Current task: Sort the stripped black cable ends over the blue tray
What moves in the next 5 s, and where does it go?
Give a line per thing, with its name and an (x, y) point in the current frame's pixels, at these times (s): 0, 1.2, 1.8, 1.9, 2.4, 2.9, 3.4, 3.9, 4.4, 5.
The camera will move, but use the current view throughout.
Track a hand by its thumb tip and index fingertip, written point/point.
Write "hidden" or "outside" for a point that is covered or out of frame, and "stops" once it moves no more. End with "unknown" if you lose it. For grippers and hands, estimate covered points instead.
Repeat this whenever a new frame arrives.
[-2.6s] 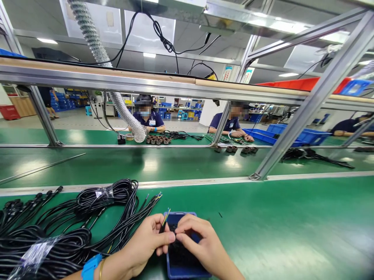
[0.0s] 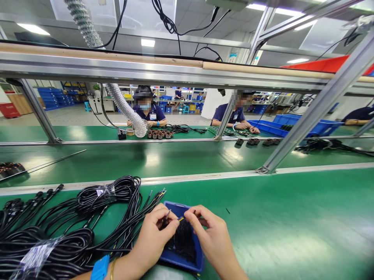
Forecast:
left hand: (178, 221)/(177, 229) (180, 221)/(180, 226) (179, 217)/(175, 224) (180, 218)/(176, 225) (180, 220)/(177, 225) (178, 216)/(176, 219) (180, 218)/(176, 223) (182, 222)/(179, 228) (177, 222)/(174, 221) (172, 215)/(174, 215)
right hand: (186, 211)/(186, 220) (183, 214)/(180, 223) (185, 211)/(182, 208) (185, 211)/(183, 211) (182, 213)/(181, 213) (183, 214)/(175, 218) (179, 224)/(177, 228) (189, 211)/(187, 211) (182, 222)/(178, 222) (181, 243)/(179, 239)

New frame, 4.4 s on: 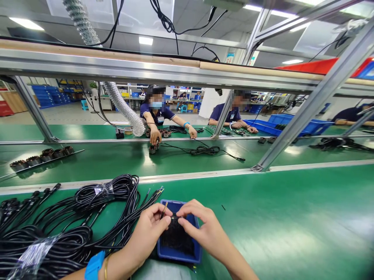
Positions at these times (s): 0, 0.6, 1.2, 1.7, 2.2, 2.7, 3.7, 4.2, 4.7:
black cable with stripped wire ends: (165, 217) (163, 216) (175, 241) (167, 219) (167, 219) (167, 220) (167, 218) (168, 220) (171, 226)
left hand: (174, 218)/(172, 218) (169, 211)/(171, 212) (186, 248)/(182, 247) (174, 217)/(172, 221) (174, 218)/(170, 225) (175, 218)/(171, 224) (174, 217)/(171, 225) (177, 219)/(175, 223) (179, 226)/(176, 231)
right hand: (179, 218)/(176, 218) (178, 238)/(176, 235) (177, 228)/(177, 231) (182, 210)/(177, 212) (182, 211)/(179, 219) (182, 211)/(179, 221) (179, 211)/(178, 210) (177, 215)/(176, 218) (177, 215)/(176, 214)

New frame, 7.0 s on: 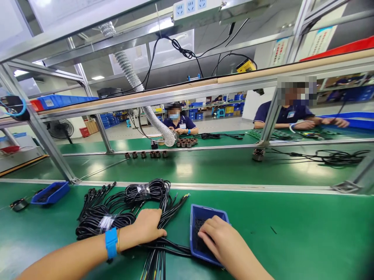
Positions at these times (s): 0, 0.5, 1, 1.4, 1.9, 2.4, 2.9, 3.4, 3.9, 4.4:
bunch of black cables with stripped ends: (171, 212) (178, 211) (178, 202) (154, 179) (183, 209) (189, 206) (191, 206) (192, 209) stops
left hand: (163, 234)/(159, 222) (174, 207)/(181, 199) (174, 210)/(175, 205) (157, 190)/(160, 195) (200, 220)/(197, 225) (204, 213)/(201, 218) (200, 214)/(200, 220) (202, 215)/(204, 219) (202, 212)/(201, 218) (203, 215)/(203, 222)
right hand: (202, 230)/(201, 238) (202, 233)/(201, 239) (202, 232)/(202, 237) (202, 234)/(202, 240) (200, 232)/(200, 233) (207, 217)/(203, 221) (207, 211)/(207, 216) (206, 212)/(206, 219) (205, 216)/(203, 218) (211, 213)/(209, 218)

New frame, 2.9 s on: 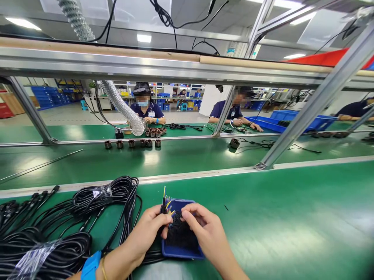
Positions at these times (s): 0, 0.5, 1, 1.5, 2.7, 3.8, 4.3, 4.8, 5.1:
bunch of black cables with stripped ends: (164, 208) (166, 212) (164, 210) (166, 213) (167, 215) (162, 212) (168, 218) (159, 213) (166, 215)
left hand: (174, 216)/(174, 223) (178, 218)/(179, 221) (178, 214)/(175, 219) (179, 217)/(177, 223) (181, 220)/(179, 222) (176, 218)/(175, 219) (181, 232)/(178, 231) (174, 216)/(172, 215) (179, 222)/(174, 223)
right hand: (182, 211)/(181, 215) (181, 213)/(180, 218) (180, 217)/(177, 219) (187, 213)/(184, 218) (183, 214)/(179, 219) (184, 256)/(187, 261) (178, 233)/(179, 236) (176, 228)/(176, 231) (178, 218)/(175, 223)

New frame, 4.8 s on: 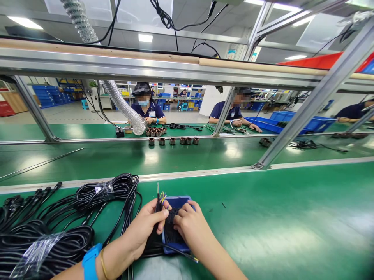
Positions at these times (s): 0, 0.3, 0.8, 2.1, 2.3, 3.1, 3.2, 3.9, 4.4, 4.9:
bunch of black cables with stripped ends: (159, 207) (165, 209) (165, 210) (165, 208) (164, 208) (165, 210) (165, 211) (168, 214) stops
left hand: (172, 210)/(170, 209) (177, 216)/(173, 217) (179, 218)/(171, 217) (177, 211)/(172, 216) (177, 212)/(173, 217) (176, 215)/(173, 217) (177, 216)/(173, 216) (181, 222)/(174, 222) (179, 216)/(172, 222) (179, 220)/(172, 223)
right hand: (175, 223)/(175, 226) (177, 213)/(174, 217) (185, 209)/(179, 213) (184, 208)/(181, 211) (179, 212)/(179, 214) (183, 210)/(178, 213) (180, 211)/(177, 218) (182, 210)/(180, 217) (198, 220)/(200, 223) (221, 270)/(215, 268)

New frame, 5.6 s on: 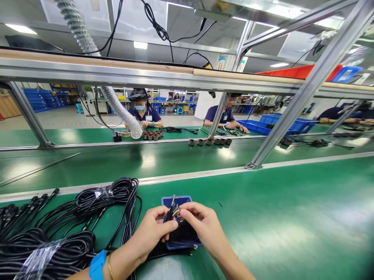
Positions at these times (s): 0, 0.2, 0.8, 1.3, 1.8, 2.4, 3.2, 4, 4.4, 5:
bunch of black cables with stripped ends: (169, 215) (170, 215) (167, 213) (166, 211) (155, 201) (162, 208) (160, 206) (163, 210) stops
left hand: (180, 222)/(174, 222) (180, 222)/(175, 221) (173, 228)/(171, 220) (174, 226)/(172, 215) (167, 206)/(166, 209) (174, 230)/(168, 222) (171, 217)/(168, 219) (174, 222)/(173, 220) stops
right hand: (180, 210)/(178, 212) (179, 211)/(178, 213) (179, 219)/(177, 225) (175, 222)/(173, 218) outside/(175, 267) (176, 227)/(174, 227) (176, 213)/(173, 216) (176, 206)/(177, 217) (177, 206)/(177, 215) (171, 212)/(171, 221)

